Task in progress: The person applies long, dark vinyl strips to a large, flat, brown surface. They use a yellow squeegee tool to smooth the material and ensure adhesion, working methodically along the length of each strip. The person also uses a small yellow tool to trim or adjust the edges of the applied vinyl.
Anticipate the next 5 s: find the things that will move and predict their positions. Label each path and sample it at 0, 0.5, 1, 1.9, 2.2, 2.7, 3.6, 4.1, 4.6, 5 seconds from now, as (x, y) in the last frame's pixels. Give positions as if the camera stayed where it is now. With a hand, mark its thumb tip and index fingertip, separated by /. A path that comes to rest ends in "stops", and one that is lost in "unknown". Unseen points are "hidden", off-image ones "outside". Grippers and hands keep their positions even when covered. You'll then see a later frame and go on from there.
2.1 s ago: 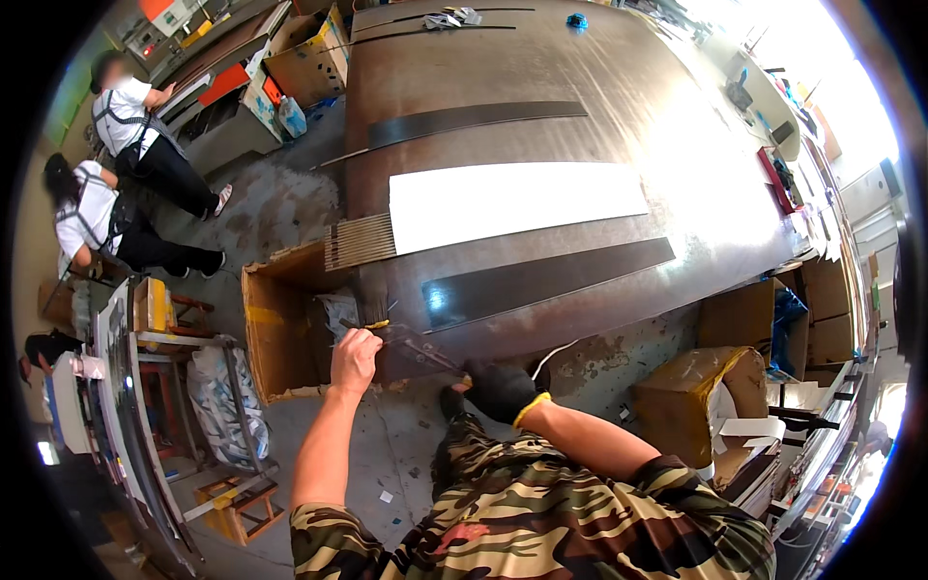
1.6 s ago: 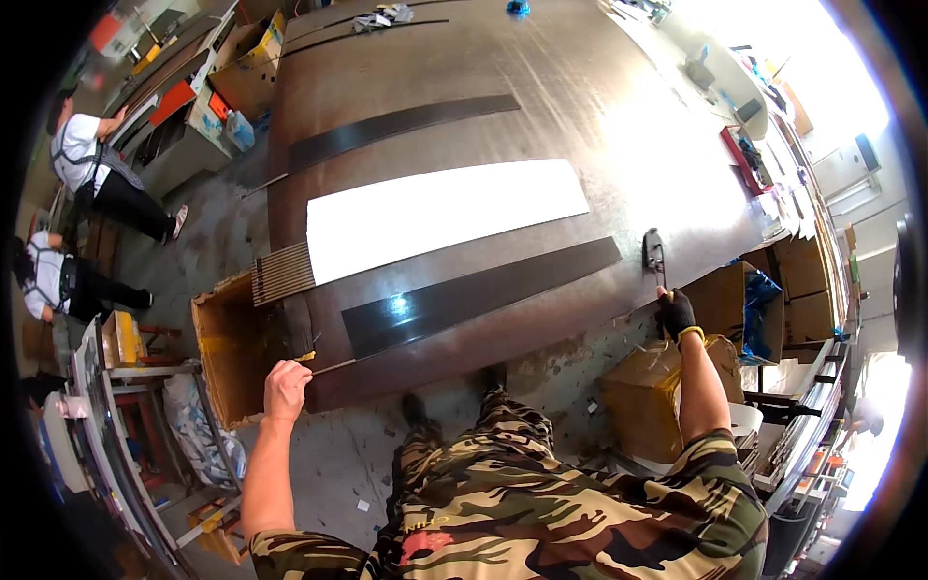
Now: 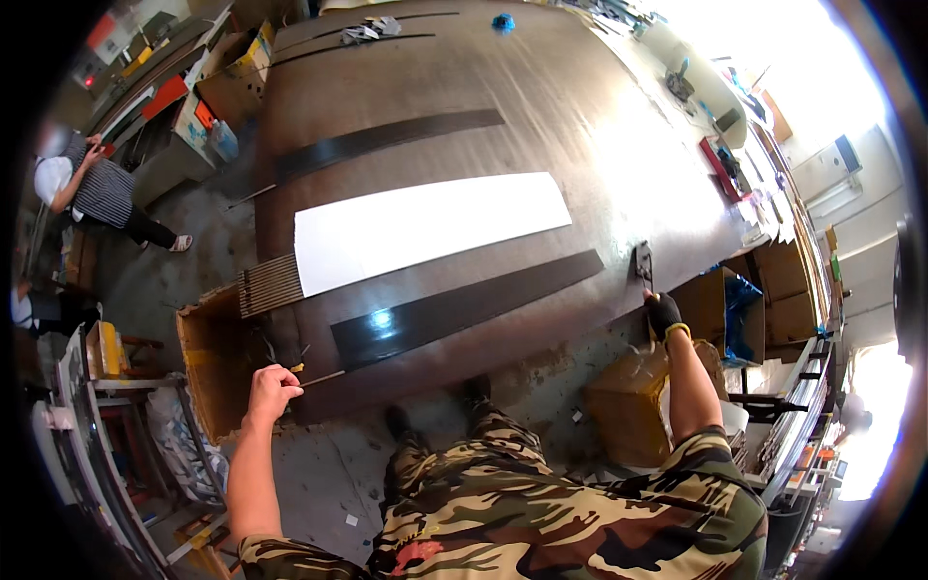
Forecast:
yellow-handled sealing iron: (645, 275) (422, 361) (521, 311) (669, 244) stops
dark strip on a metal rod: (467, 307) (465, 305) (465, 302) (474, 299) (469, 307) (476, 321) (387, 124) (383, 112) stops
left hand: (299, 393)/(293, 386) (299, 393)/(293, 384) (299, 385)/(296, 384) (294, 398)/(294, 389) (307, 391)/(305, 387) (295, 392)/(292, 395) (241, 188)/(244, 179) (240, 316)/(241, 322) (256, 315)/(262, 327) (265, 368)/(270, 381)
right hand: (634, 300)/(636, 313) (464, 390)/(467, 381) (533, 353)/(532, 357) (584, 283)/(612, 252) (400, 406)/(391, 355) (485, 325)/(468, 332) (494, 162)/(513, 155) (351, 336)/(356, 290) (386, 288)/(388, 303) (477, 280)/(454, 291)

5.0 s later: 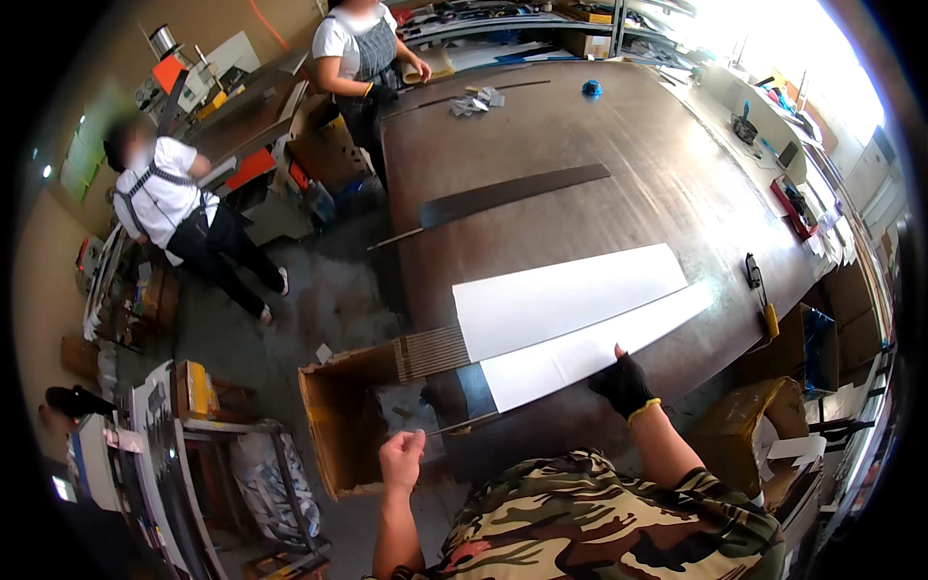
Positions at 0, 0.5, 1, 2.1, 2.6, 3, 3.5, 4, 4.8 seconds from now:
yellow-handled sealing iron: (761, 294) (761, 294) (761, 294) (761, 294) (761, 294) (761, 294) (761, 294) (753, 297) (515, 443)
dark strip on a metal rod: (577, 358) (591, 381) (596, 372) (585, 376) (578, 382) (577, 355) (584, 357) (592, 360) (603, 357)
white backing paper strip: (594, 345) (608, 372) (607, 372) (613, 367) (642, 354) (810, 404) (788, 418) hidden hidden
left hand: (421, 431)/(422, 443) (469, 449)/(460, 442) (483, 438)/(481, 437) (470, 440)/(467, 439) (469, 438)/(467, 437) (435, 444)/(432, 429) (466, 449)/(458, 435) (458, 484)/(447, 471) (448, 444)/(448, 443)
right hand: (617, 346)/(596, 356) (546, 412)/(554, 393) (518, 420)/(525, 409) (501, 421)/(500, 419) (584, 368)/(582, 368) (836, 464)/(835, 472) (794, 424)/(801, 422) (747, 322)/(755, 322) (553, 467)/(562, 453)

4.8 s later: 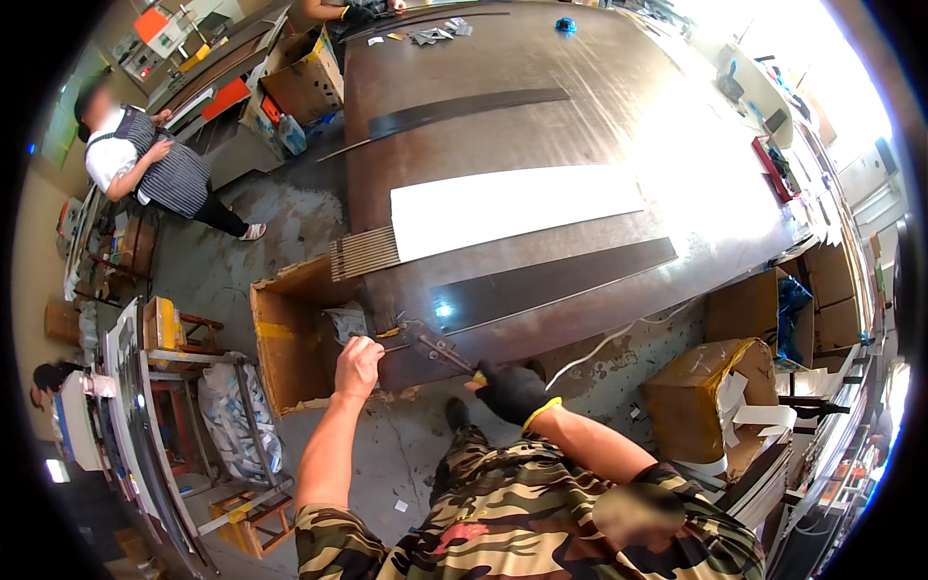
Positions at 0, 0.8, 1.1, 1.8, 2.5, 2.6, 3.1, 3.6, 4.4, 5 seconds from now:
yellow-handled sealing iron: (439, 351) (457, 361) (665, 270) (624, 285) (504, 328) (592, 300) (721, 239) stops
dark strip on a metal rod: (551, 278) (556, 282) (545, 288) (552, 288) (555, 288) (554, 291) (551, 288) (544, 286) (556, 288) (493, 109)
left hand: (380, 354)/(379, 353) (377, 355)/(375, 350) (370, 363)/(369, 357) (371, 364)/(368, 357) (370, 366)/(363, 358) (368, 368)/(361, 360) (362, 364)/(361, 357) (380, 361)/(379, 361) (372, 358)/(369, 359) (326, 160)/(331, 157)
right hand: (484, 384)/(497, 372) (499, 384)/(506, 377) (663, 310)/(663, 314) (634, 326)/(634, 325) (534, 372)/(542, 363) (606, 342)/(614, 335) (684, 232)/(697, 212) (529, 267)/(545, 236) (613, 276)/(596, 282) (554, 99)/(538, 107)

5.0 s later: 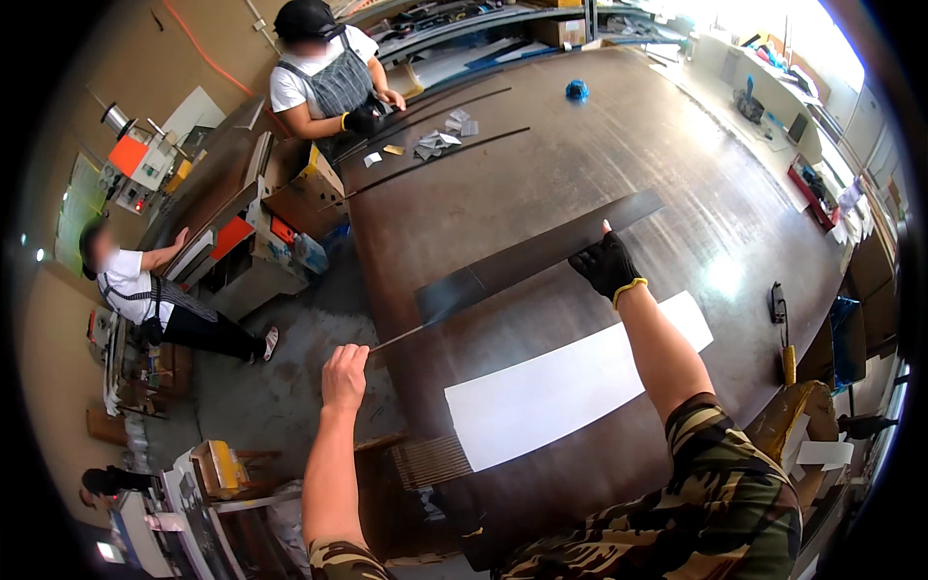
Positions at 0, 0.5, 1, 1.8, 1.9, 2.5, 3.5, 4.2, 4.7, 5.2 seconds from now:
dark strip on a metal rod: hidden hidden hidden (600, 425) (609, 428) (617, 441) (617, 432) (624, 405) stops
white backing paper strip: hidden hidden hidden (618, 434) (625, 437) (630, 451) (638, 445) (838, 420) (835, 449) (801, 441)
left hand: (361, 361)/(365, 354) (379, 362)/(374, 347) (406, 471)/(414, 476) (428, 514)/(434, 523) (436, 517)/(441, 527) (505, 528)/(503, 527) (510, 519)/(507, 520) (483, 519)/(478, 510) (489, 479)/(484, 473) (535, 497)/(526, 493)
right hand: (602, 223)/(584, 235) (659, 349)/(682, 312) (458, 523)/(445, 488) (635, 426)/(620, 444) (639, 434)/(624, 451) (538, 505)/(542, 497) (547, 487)/(551, 484) (853, 477)/(851, 488) (825, 467)/(824, 464) (826, 447)/(826, 457)

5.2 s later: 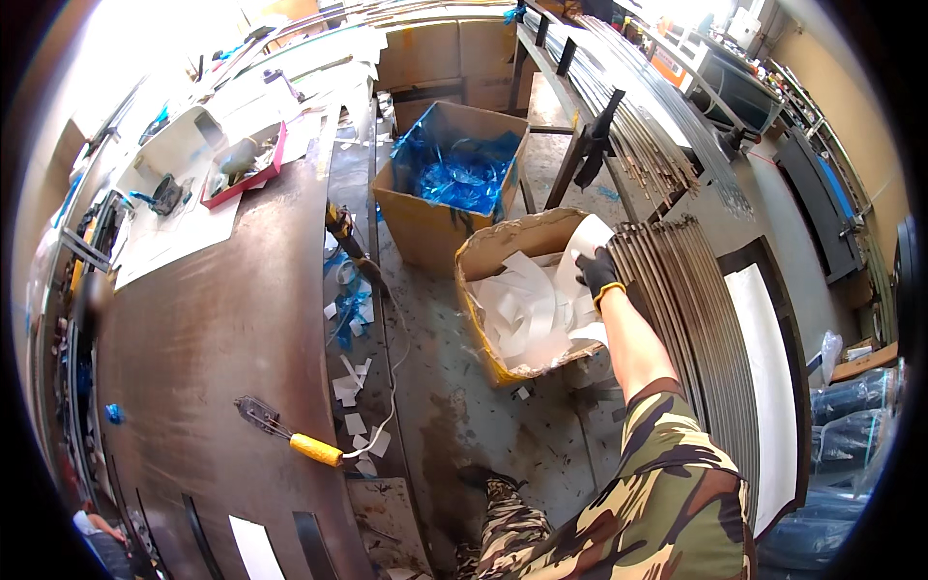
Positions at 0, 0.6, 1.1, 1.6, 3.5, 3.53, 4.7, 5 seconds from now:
yellow-handled sealing iron: (287, 432) (287, 432) (302, 436) outside outside outside (328, 537) (295, 421)
dark strip on a metal rod: (313, 547) (313, 547) (313, 547) (346, 562) (347, 573) (346, 572) (355, 574) (354, 574)
right hand: (571, 254)/(591, 246) (341, 422)/(340, 371) (357, 436)/(356, 421) outside outside outside (369, 535)/(373, 516) (324, 426)/(334, 393)

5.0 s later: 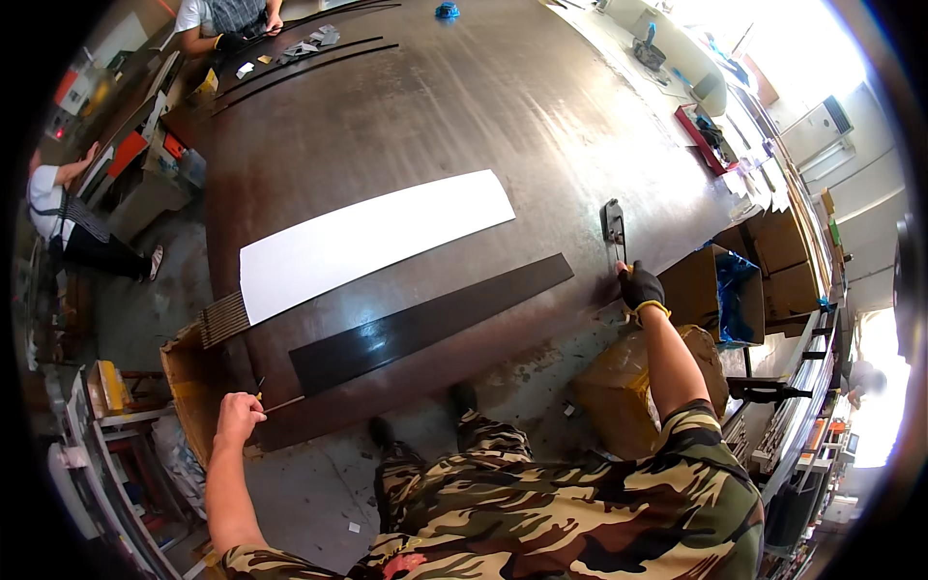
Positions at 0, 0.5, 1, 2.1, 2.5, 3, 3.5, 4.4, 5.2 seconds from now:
dark strip on a metal rod: (432, 320) (418, 322) (388, 329) (341, 151) (327, 156) stops
dark strip on a metal rod: hidden hidden hidden hidden hidden hidden (373, 313) (379, 341) (383, 338)
white backing paper strip: hidden hidden hidden hidden hidden hidden (390, 304) (390, 335) (400, 333)
left hand: (261, 420)/(257, 411) (268, 417)/(269, 416) (276, 409)/(276, 410) (192, 229)/(193, 227) (208, 249)/(202, 233) (223, 341)/(234, 351) (241, 395)/(249, 409) (285, 411)/(288, 410) (289, 407)/(292, 405)
right hand: (616, 267)/(632, 269) (489, 269)/(503, 237) (273, 385)/(266, 353) (396, 126)/(383, 144) (420, 214)/(425, 223) (390, 271)/(387, 286) (418, 300)/(404, 316) (300, 436)/(288, 392) (338, 369)/(340, 361)

